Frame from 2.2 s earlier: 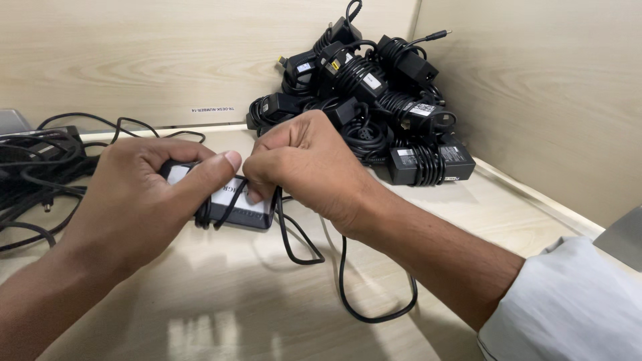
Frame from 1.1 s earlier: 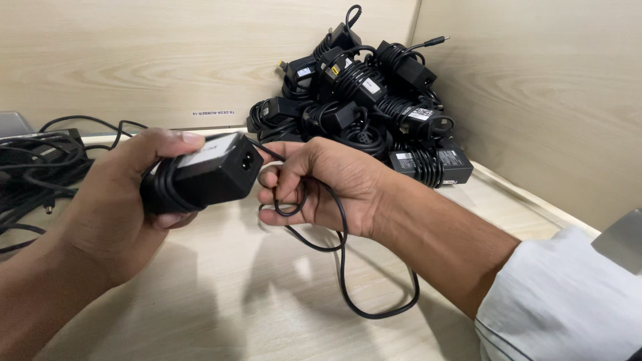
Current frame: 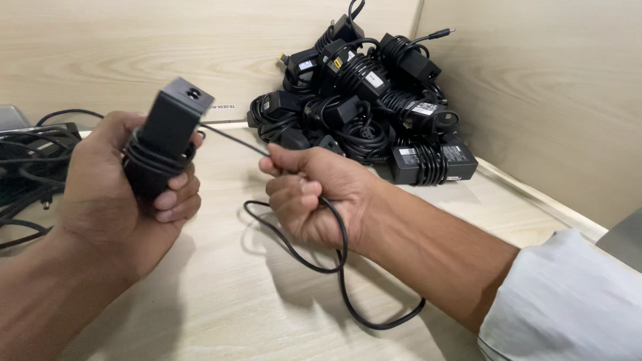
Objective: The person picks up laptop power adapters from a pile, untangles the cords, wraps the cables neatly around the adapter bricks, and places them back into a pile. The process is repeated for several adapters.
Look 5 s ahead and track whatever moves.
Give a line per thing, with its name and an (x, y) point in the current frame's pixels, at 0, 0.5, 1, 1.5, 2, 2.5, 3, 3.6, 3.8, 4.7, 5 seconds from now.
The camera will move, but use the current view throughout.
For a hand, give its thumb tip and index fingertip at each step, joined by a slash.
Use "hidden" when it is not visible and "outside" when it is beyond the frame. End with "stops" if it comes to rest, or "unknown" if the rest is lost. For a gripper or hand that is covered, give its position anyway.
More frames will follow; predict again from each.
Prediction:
black power adapter with white label and yellow plug: (166, 142) (189, 166) (207, 180) (230, 244) (210, 177) (211, 158) (217, 154) (217, 158) (221, 165) (224, 222) (200, 175)
left hand: (144, 122)/(186, 144) (162, 141)/(173, 162) (201, 153)/(198, 176) (234, 180)/(237, 222) (203, 143)/(216, 173) (199, 128)/(211, 152) (207, 124)/(222, 158) (218, 126)/(234, 159) (223, 133)/(237, 160) (210, 164)/(235, 219) (192, 141)/(207, 178)
right hand: (263, 139)/(260, 157) (202, 232)/(194, 246) (210, 198)/(226, 207) (237, 210)/(266, 198) (252, 167)/(236, 163) (212, 151)/(249, 189) (219, 148)/(246, 202) (219, 150)/(249, 205) (222, 159)/(253, 219) (234, 168)/(278, 166) (242, 145)/(221, 157)

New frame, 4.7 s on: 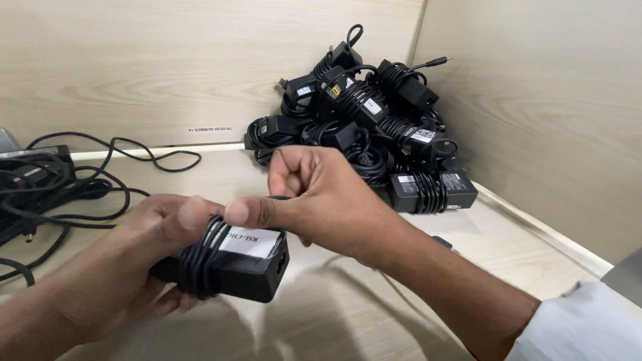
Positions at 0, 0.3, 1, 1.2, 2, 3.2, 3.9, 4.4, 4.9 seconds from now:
black power adapter with white label and yellow plug: (221, 259) (199, 209) (214, 198) (217, 205) (211, 258) (206, 202) (207, 203) (216, 226) (197, 197)
left hand: (209, 201)/(231, 253) (193, 174)/(206, 208) (219, 171)/(227, 189) (224, 177)/(235, 209) (221, 207)/(216, 257) (218, 174)/(226, 196) (241, 214)/(216, 184) (250, 215)/(236, 222) (193, 171)/(224, 187)
right hand: (233, 205)/(277, 202) (242, 182)/(220, 192) (215, 188)/(229, 243) (220, 196)/(250, 266) (227, 232)/(272, 226) (217, 207)/(241, 249) (275, 250)/(294, 263) (272, 140)/(265, 170) (261, 173)/(249, 183)

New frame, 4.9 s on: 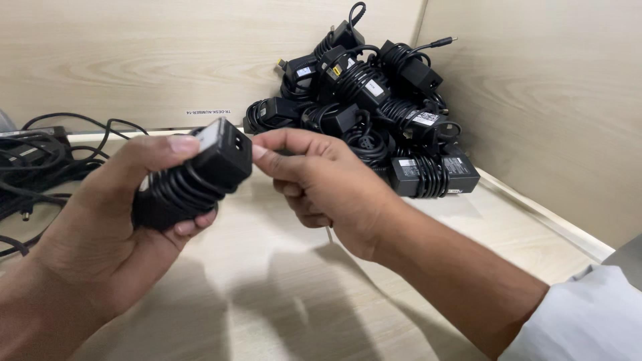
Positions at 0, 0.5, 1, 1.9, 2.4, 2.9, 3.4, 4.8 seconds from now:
black power adapter with white label and yellow plug: (193, 176) (208, 184) (194, 188) (202, 237) (150, 161) (156, 167) (186, 185) (220, 216)
left hand: (188, 148)/(221, 168) (206, 153)/(220, 170) (221, 168)/(211, 178) (213, 194)/(209, 234) (123, 106)/(164, 132) (127, 124)/(152, 153) (217, 183)/(197, 169) (229, 188)/(234, 194)
right hand: (259, 152)/(247, 163) (226, 173)/(230, 209) (238, 211)/(258, 231) (228, 171)/(242, 195) (242, 162)/(229, 185) (238, 224)/(237, 196) (227, 172)/(218, 204) (246, 189)/(255, 188)

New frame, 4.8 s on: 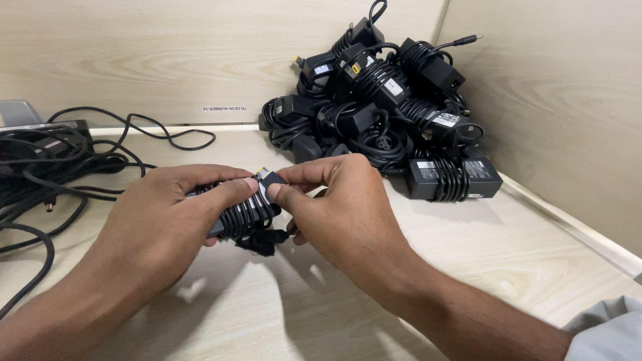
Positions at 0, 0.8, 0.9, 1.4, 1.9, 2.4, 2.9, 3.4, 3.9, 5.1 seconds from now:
black power adapter with white label and yellow plug: (239, 212) (236, 209) (236, 209) (237, 213) (244, 212) (249, 210) (248, 200) (252, 205) (280, 217) (265, 198)
left hand: (249, 184)/(252, 190) (254, 194)/(247, 195) (255, 193)/(248, 193) (258, 190)/(243, 195) (247, 182)/(251, 198) (253, 177)/(256, 190) (272, 203)/(275, 178) (272, 212)/(262, 207) (305, 241)/(294, 232) (260, 167)/(257, 181)
right hand: (266, 186)/(274, 185) (274, 199)/(267, 183) (281, 201)/(269, 189) (267, 190)/(268, 191) (283, 193)/(265, 170) (281, 196)/(270, 179) (281, 191)/(277, 174) (254, 181)/(258, 164) (272, 155)/(274, 145) (295, 153)/(277, 175)

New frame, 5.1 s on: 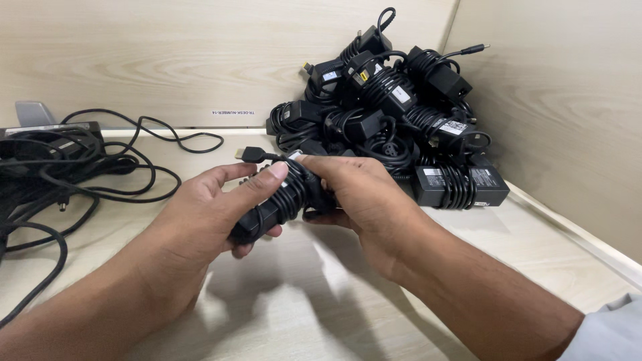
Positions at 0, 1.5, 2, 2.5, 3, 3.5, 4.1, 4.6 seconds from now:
black power adapter with white label and yellow plug: (276, 201) (283, 127) (287, 86) (306, 84) (302, 84) (297, 86) (423, 40) (486, 68)
left hand: (272, 170)/(267, 184) (274, 138)/(268, 147) (278, 78)/(279, 97) (312, 70)/(302, 98) (292, 62)/(295, 115) (288, 72)/(281, 100) (407, 15)/(387, 41) (480, 83)/(468, 98)
right hand: (306, 157)/(288, 178) (271, 175)/(297, 145) (261, 192)/(307, 120) (257, 192)/(297, 123) (256, 190)/(293, 134) (259, 194)/(297, 145) (363, 91)/(413, 47) (495, 69)/(496, 76)

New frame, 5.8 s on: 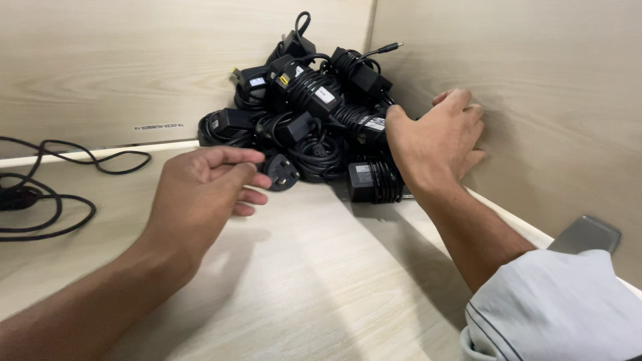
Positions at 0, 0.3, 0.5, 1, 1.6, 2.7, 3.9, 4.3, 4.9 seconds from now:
tangled bunch of black adapter cords: (20, 196) (20, 196) (20, 196) (20, 196) (20, 196) outside outside outside outside
loose black adapter cable with strap: hidden hidden hidden hidden (66, 195) (148, 213) (124, 229) (127, 247) (100, 274)
left hand: (252, 165)/(260, 165) (175, 183)/(183, 182) (133, 211)/(130, 202) (106, 236)/(83, 222) (173, 215)/(174, 196) (86, 218)/(54, 189) outside outside outside
right hand: (395, 116)/(443, 102) (378, 127)/(424, 106) (371, 114)/(413, 83) (291, 141)/(295, 121) (148, 247)/(144, 207) (296, 110)/(299, 126) (274, 153)/(291, 170) (283, 210)/(313, 214) (146, 290)/(147, 286)

